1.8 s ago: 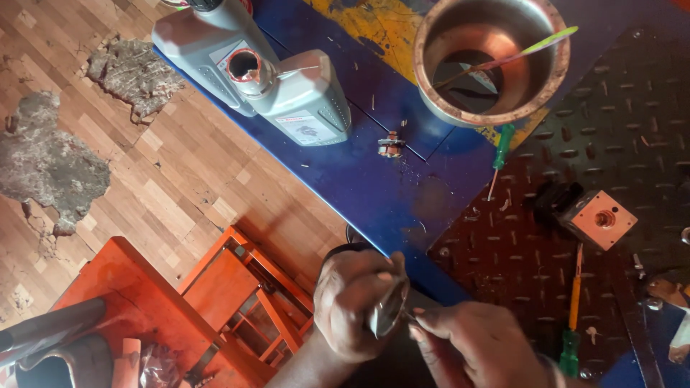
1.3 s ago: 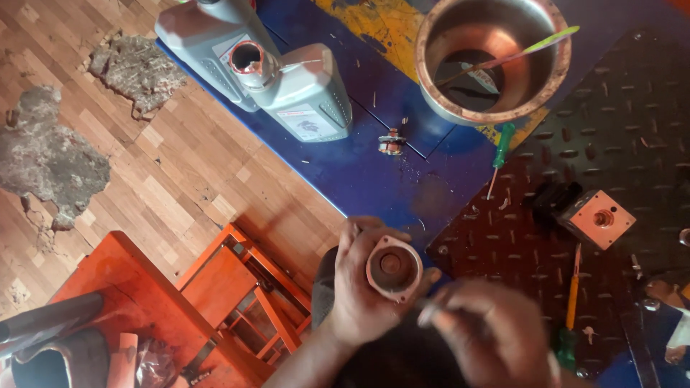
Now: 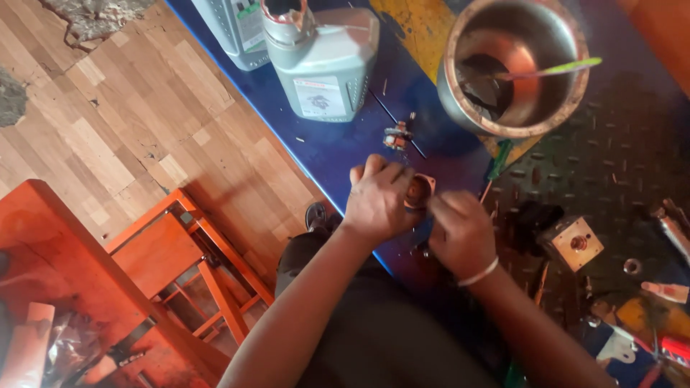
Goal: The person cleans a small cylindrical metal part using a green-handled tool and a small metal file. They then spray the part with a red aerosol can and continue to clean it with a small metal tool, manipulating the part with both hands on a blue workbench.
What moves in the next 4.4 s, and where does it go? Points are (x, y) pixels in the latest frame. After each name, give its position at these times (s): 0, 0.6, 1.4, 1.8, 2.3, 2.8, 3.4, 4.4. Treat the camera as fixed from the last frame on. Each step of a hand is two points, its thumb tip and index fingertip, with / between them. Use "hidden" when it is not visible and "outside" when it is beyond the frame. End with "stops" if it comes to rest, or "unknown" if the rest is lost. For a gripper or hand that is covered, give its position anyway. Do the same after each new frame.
small flat orange metal file blade: hidden (430, 179) (482, 184) hidden hidden hidden hidden hidden
left hand: (419, 207)/(412, 175) (423, 204)/(414, 179) (428, 220)/(412, 165) (410, 214)/(415, 164) (414, 210)/(415, 175) (409, 212)/(421, 172) (413, 210)/(425, 169) (424, 225)/(422, 169)
right hand: (443, 211)/(431, 192) (449, 198)/(435, 188) (484, 191)/(491, 179) (454, 185)/(448, 174) (449, 207)/(436, 193) (458, 213)/(451, 204) (450, 205)/(442, 193) (456, 208)/(458, 202)

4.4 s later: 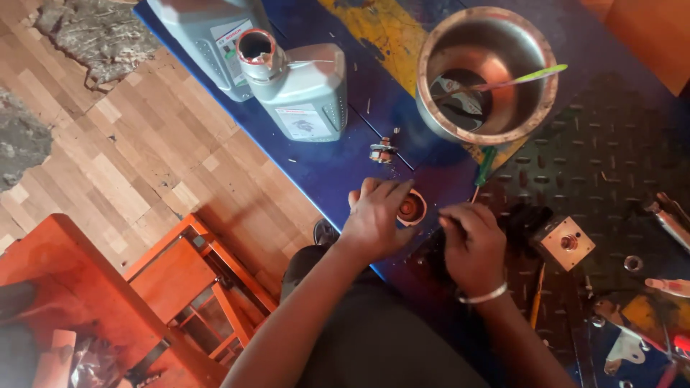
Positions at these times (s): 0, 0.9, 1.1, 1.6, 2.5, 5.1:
cylindrical metal housing: (410, 208) (413, 211) (406, 213) (410, 215) (461, 220) (453, 230)
small motor armature with bearing: (382, 151) (382, 151) (382, 151) (382, 151) (382, 151) (433, 221)
left hand: (417, 235)/(410, 180) (408, 227)/(411, 188) (389, 240)/(415, 193) (399, 227)/(407, 198) (449, 244)/(452, 196) (429, 245)/(438, 195)
right hand: (444, 216)/(446, 210) (438, 234)/(433, 223) (463, 232)/(464, 225) (423, 206)/(422, 201) (507, 255)/(513, 248) unknown

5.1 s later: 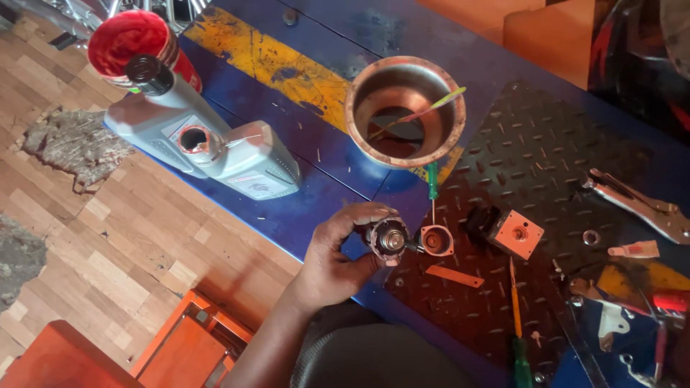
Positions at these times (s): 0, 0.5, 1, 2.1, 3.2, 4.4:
small motor armature with bearing: (389, 237) (384, 239) (353, 222) (317, 214) (296, 233) (314, 228)
red aerosol can with straw: (671, 303) (551, 309) (465, 314) (425, 298) hidden (395, 314)
left hand: (394, 259)/(387, 214) (390, 261)/(376, 211) (345, 241)/(342, 201) (309, 219)/(304, 201) (303, 239)/(277, 217) (311, 230)/(310, 216)

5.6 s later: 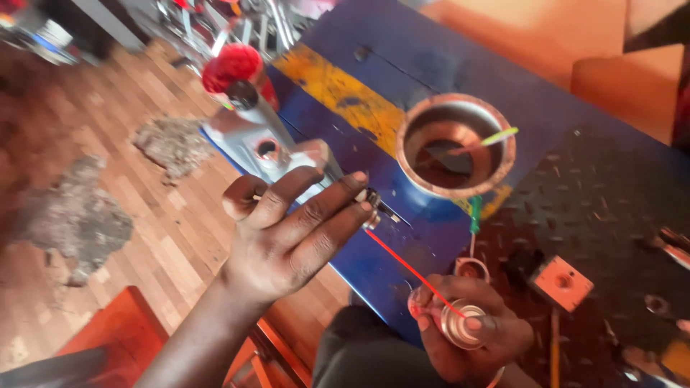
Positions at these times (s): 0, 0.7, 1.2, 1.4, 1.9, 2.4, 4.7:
small motor armature with bearing: (368, 208) (345, 192) (344, 193) (342, 194) (352, 199) (380, 241) (308, 296)
red aerosol can with straw: (460, 323) (454, 322) (446, 314) (465, 316) (483, 305) (602, 212) hidden
left hand: (353, 219)/(363, 202) (318, 189)/(341, 175) (319, 180)/(333, 173) (319, 183)/(335, 176) (336, 193)/(352, 185) (390, 262)/(380, 235) (321, 304)/(305, 282)
right hand: (418, 317)/(456, 316) (417, 316)/(447, 303) (416, 308)/(426, 289) (423, 309)/(465, 296) (444, 302)/(490, 289) (594, 200)/(647, 196) (495, 253)/(488, 239)

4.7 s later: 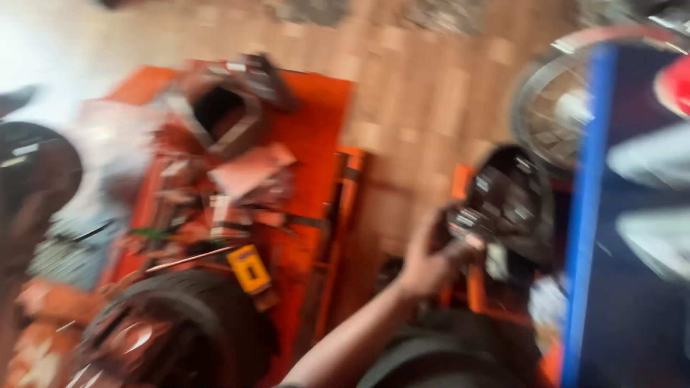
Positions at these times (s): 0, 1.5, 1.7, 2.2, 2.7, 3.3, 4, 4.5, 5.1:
small motor armature with bearing: (468, 226) (422, 269) (421, 267) (428, 270) (433, 268) (435, 267) (438, 266) (440, 272) (445, 271)
small flat orange metal file blade: hidden (427, 282) (425, 284) (434, 287) (439, 287) (442, 285) (448, 278) (450, 290) (456, 287)
left hand: (482, 248)/(473, 212) (444, 274)/(433, 253) (444, 272)/(431, 252) (449, 273)/(438, 253) (455, 272)/(442, 249) (460, 274)/(446, 253) (450, 280)/(452, 250) (458, 280)/(453, 258) (465, 276)/(456, 256)
right hand: (631, 362)/(637, 347) (444, 272)/(443, 258) (441, 279)/(441, 271) (446, 278)/(448, 272) (453, 279)/(452, 271) (458, 276)/(455, 266) (458, 274)/(461, 262) (466, 282)/(462, 277) (475, 275)/(472, 269)

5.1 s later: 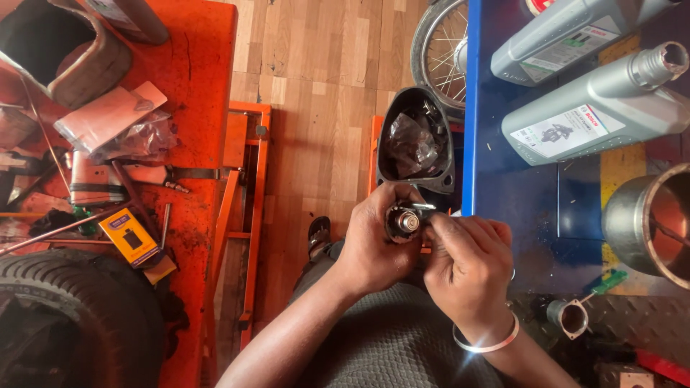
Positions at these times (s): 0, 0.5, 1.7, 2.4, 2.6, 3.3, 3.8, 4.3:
small flat orange metal file blade: (425, 210) (422, 208) (433, 219) (434, 214) (433, 214) (437, 216) (446, 222) (449, 218)
left hand: (427, 226)/(417, 204) (426, 228)/(419, 202) (436, 238)/(425, 210) (433, 230)/(428, 208) (435, 231)/(427, 204) (434, 238)/(431, 212) (431, 234)/(425, 208) (435, 241)/(423, 210)
right hand: (438, 224)/(435, 217) (440, 228)/(436, 218) (446, 243)/(437, 230) (454, 237)/(439, 225) (457, 236)/(447, 223) (454, 235)/(444, 228) (456, 243)/(446, 232) (453, 238)/(448, 228)

